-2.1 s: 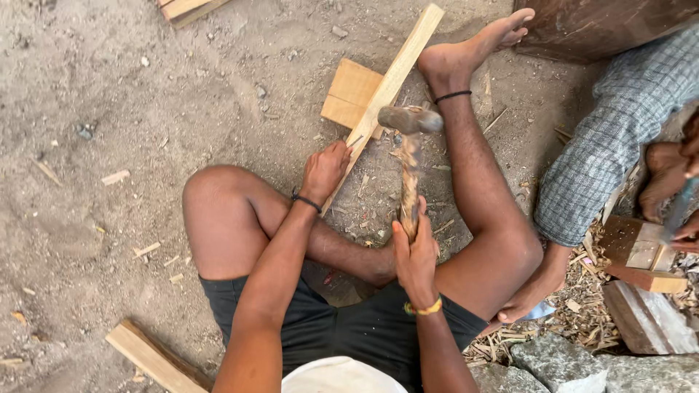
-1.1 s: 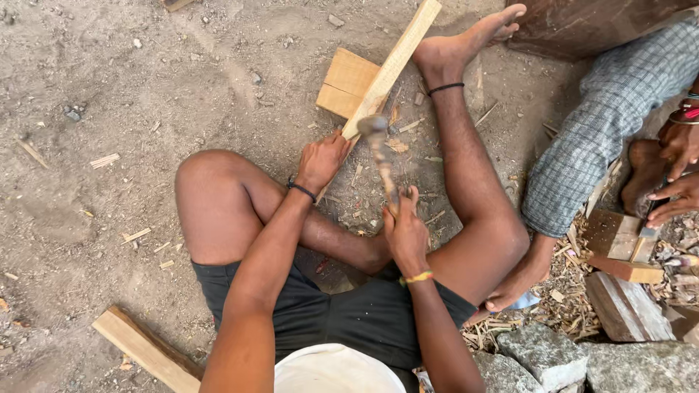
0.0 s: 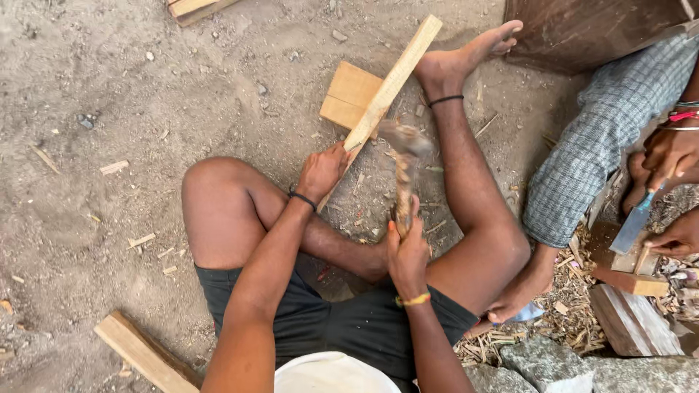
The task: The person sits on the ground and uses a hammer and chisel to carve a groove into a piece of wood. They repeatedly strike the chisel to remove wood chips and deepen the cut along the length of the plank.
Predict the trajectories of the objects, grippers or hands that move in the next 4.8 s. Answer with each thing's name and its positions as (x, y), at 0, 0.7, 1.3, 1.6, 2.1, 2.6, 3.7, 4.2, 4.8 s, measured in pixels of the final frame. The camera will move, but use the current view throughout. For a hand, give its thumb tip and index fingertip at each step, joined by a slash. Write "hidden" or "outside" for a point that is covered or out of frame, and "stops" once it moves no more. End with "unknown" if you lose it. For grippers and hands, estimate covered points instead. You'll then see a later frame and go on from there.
hammer with wooden handle: (404, 180) (376, 176) (385, 173) (414, 172) (391, 163) (387, 169) (404, 163) (439, 166) (442, 173)
right hand: (392, 225)/(410, 217) (380, 214)/(401, 195) (386, 214)/(404, 199) (399, 219)/(416, 208) (385, 213)/(410, 193) (386, 212)/(405, 192) (391, 212)/(413, 196) (413, 224)/(418, 221) (406, 223)/(416, 216)

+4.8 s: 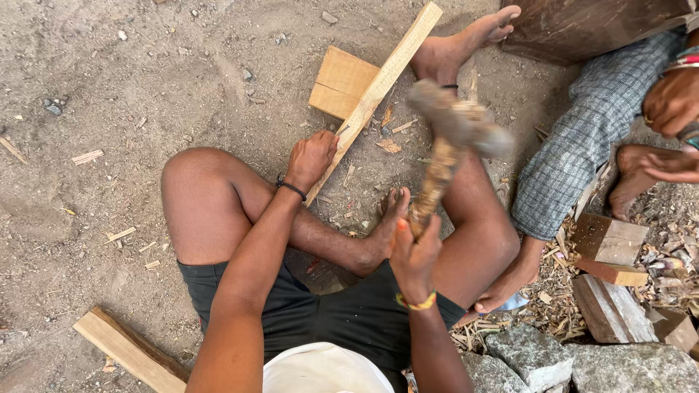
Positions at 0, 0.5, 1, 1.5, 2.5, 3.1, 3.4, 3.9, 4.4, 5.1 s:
hammer with wooden handle: (440, 169) (405, 165) (398, 170) (373, 167) (387, 198) (368, 214) (386, 210) (383, 196) stops
long narrow wooden plank: (370, 100) (375, 102) (372, 107) (371, 104) (374, 115) (363, 118) (339, 73) (365, 62) (356, 78) (353, 84)
thin metal nail: (343, 131) (348, 133) (347, 137) (342, 142) (334, 151) (333, 176) (333, 158) (334, 124) (334, 116) (333, 106)
left hand: (337, 139)/(327, 142) (340, 139)/(332, 142) (341, 142)/(334, 144) (340, 141)/(332, 145) (345, 155)/(330, 156) (326, 182)/(318, 179) (324, 150)/(317, 146) (335, 126)/(325, 116) (327, 121)/(323, 123) (326, 114)/(316, 125)
right hand: (402, 219)/(413, 213) (391, 215)/(409, 202) (390, 209)/(408, 194) (377, 207)/(394, 191) (376, 211)/(388, 207) (362, 233)/(382, 212) (375, 232)/(386, 217) (367, 217)/(377, 214) (371, 213)/(376, 210) (373, 201)/(375, 204)

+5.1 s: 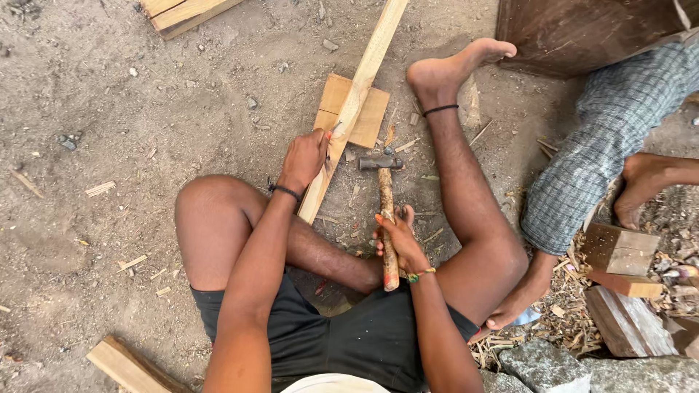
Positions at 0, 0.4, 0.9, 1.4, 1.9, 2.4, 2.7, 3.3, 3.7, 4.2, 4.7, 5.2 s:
hammer with wooden handle: (387, 213) (406, 198) (383, 168) (432, 158) (399, 153) (380, 166) (421, 173) (411, 180) (381, 174) (425, 189) (413, 177) (441, 171)
long narrow wooden plank: (354, 104) (356, 108) (358, 104) (358, 95) (361, 104) (368, 99) (365, 101) (371, 108) (369, 103) stops
thin metal nail: (335, 127) (341, 125) (341, 126) (341, 126) (347, 132) (347, 135) (346, 131) (352, 139) stops
left hand: (329, 134)/(319, 145) (335, 133)/(327, 143) (335, 134)/(326, 145) (337, 134)/(328, 139) (337, 142)/(332, 147) (340, 143)/(333, 149) (341, 141)/(333, 145) (343, 148)/(337, 149) (342, 150)/(335, 152) (345, 150)/(337, 154) stops
right hand: (378, 217)/(381, 219) (391, 221)/(396, 214) (375, 188)/(389, 174) (399, 190)/(413, 183) (386, 185)/(399, 178) (377, 193)/(392, 185) (395, 201)/(405, 201) (392, 204)/(401, 201) (377, 197)/(393, 190) (405, 219)/(413, 216) (398, 211)/(407, 205) (416, 207)/(422, 206)

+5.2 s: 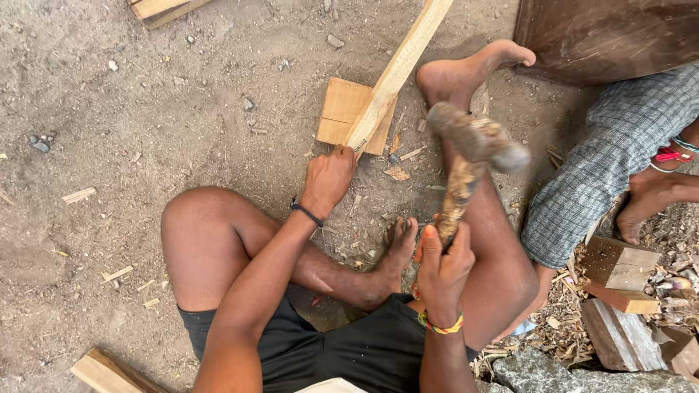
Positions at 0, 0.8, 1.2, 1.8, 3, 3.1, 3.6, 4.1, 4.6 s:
hammer with wooden handle: (459, 191) (414, 199) (439, 196) (447, 206) (447, 200) (421, 201) (463, 208) (437, 196) (404, 191)
long narrow wooden plank: (381, 102) (387, 103) (387, 106) (391, 108) (390, 111) (388, 113) (393, 118) stops
right hand: (430, 228)/(435, 226) (400, 227)/(412, 223) (416, 232)/(419, 229) (419, 239)/(422, 229) (422, 232)/(425, 231) (405, 225)/(417, 219) (435, 241)/(439, 230) (424, 232)/(427, 224) (401, 219)/(407, 211)

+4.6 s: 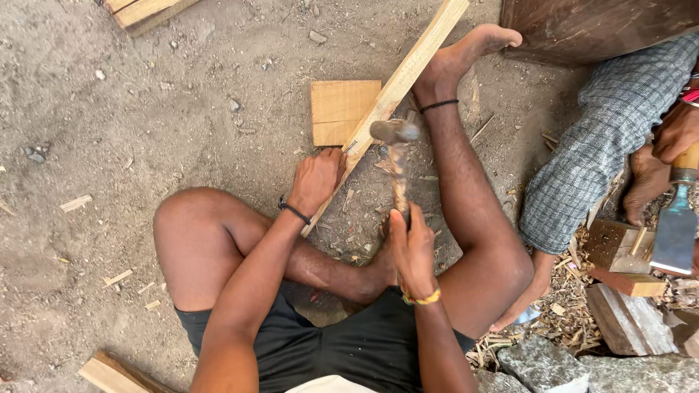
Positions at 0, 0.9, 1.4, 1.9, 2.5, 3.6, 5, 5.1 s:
hammer with wooden handle: (399, 186) (400, 210) (391, 208) (424, 207) (455, 195) (359, 181) stops
long narrow wooden plank: (383, 109) (391, 124) (394, 130) (388, 110) (383, 104) (373, 143) (359, 111) (362, 115)
thin metal nail: (351, 146) (330, 144) (336, 172) (354, 150) (352, 141) hidden hidden hidden
left hand: (345, 158)/(335, 161) (330, 152)/(318, 158) (334, 179)/(325, 184) (349, 157)/(337, 163) (348, 149)/(336, 159) (301, 208)/(292, 215) (282, 210)/(272, 197) (284, 209)/(275, 198)
right hand: (396, 214)/(402, 205) (399, 220)/(397, 219) (384, 205)/(384, 209) (411, 215)/(422, 203) (422, 222)/(444, 208) (449, 218)/(481, 210) (420, 110)/(411, 115) (408, 108)/(403, 113)

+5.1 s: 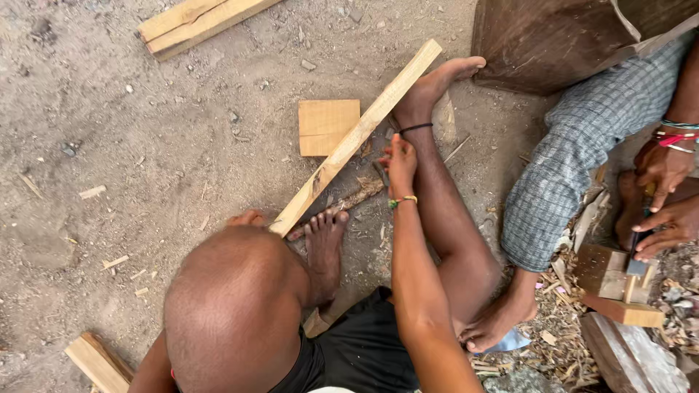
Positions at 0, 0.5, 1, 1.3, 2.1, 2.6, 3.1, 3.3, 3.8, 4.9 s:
hammer with wooden handle: (352, 200) (352, 200) (352, 200) (352, 200) (352, 200) (357, 182) (387, 190) (379, 206) (395, 123) (389, 181)
long narrow wooden plank: (355, 140) (362, 132) (299, 71) (269, 150) (303, 147) (321, 140) (325, 149) (320, 147) (315, 135) (317, 149)
left hand: (278, 224)/(271, 212) (287, 228)/(279, 225) (277, 221)/(273, 216) (189, 203)/(180, 209) (223, 241)/(220, 245) (240, 271)/(233, 272) (257, 259)/(248, 258) (267, 249)/(257, 246) (264, 233)/(252, 229) (244, 302)/(239, 289)
right hand: (397, 136)/(393, 142) (317, 167)/(337, 163) (299, 101)/(301, 54) (285, 143)/(272, 136) (381, 164)/(398, 165) (369, 165)/(389, 173) (387, 154)/(399, 147) (365, 193)/(369, 194) (389, 109)/(391, 109) (381, 173)/(386, 172)

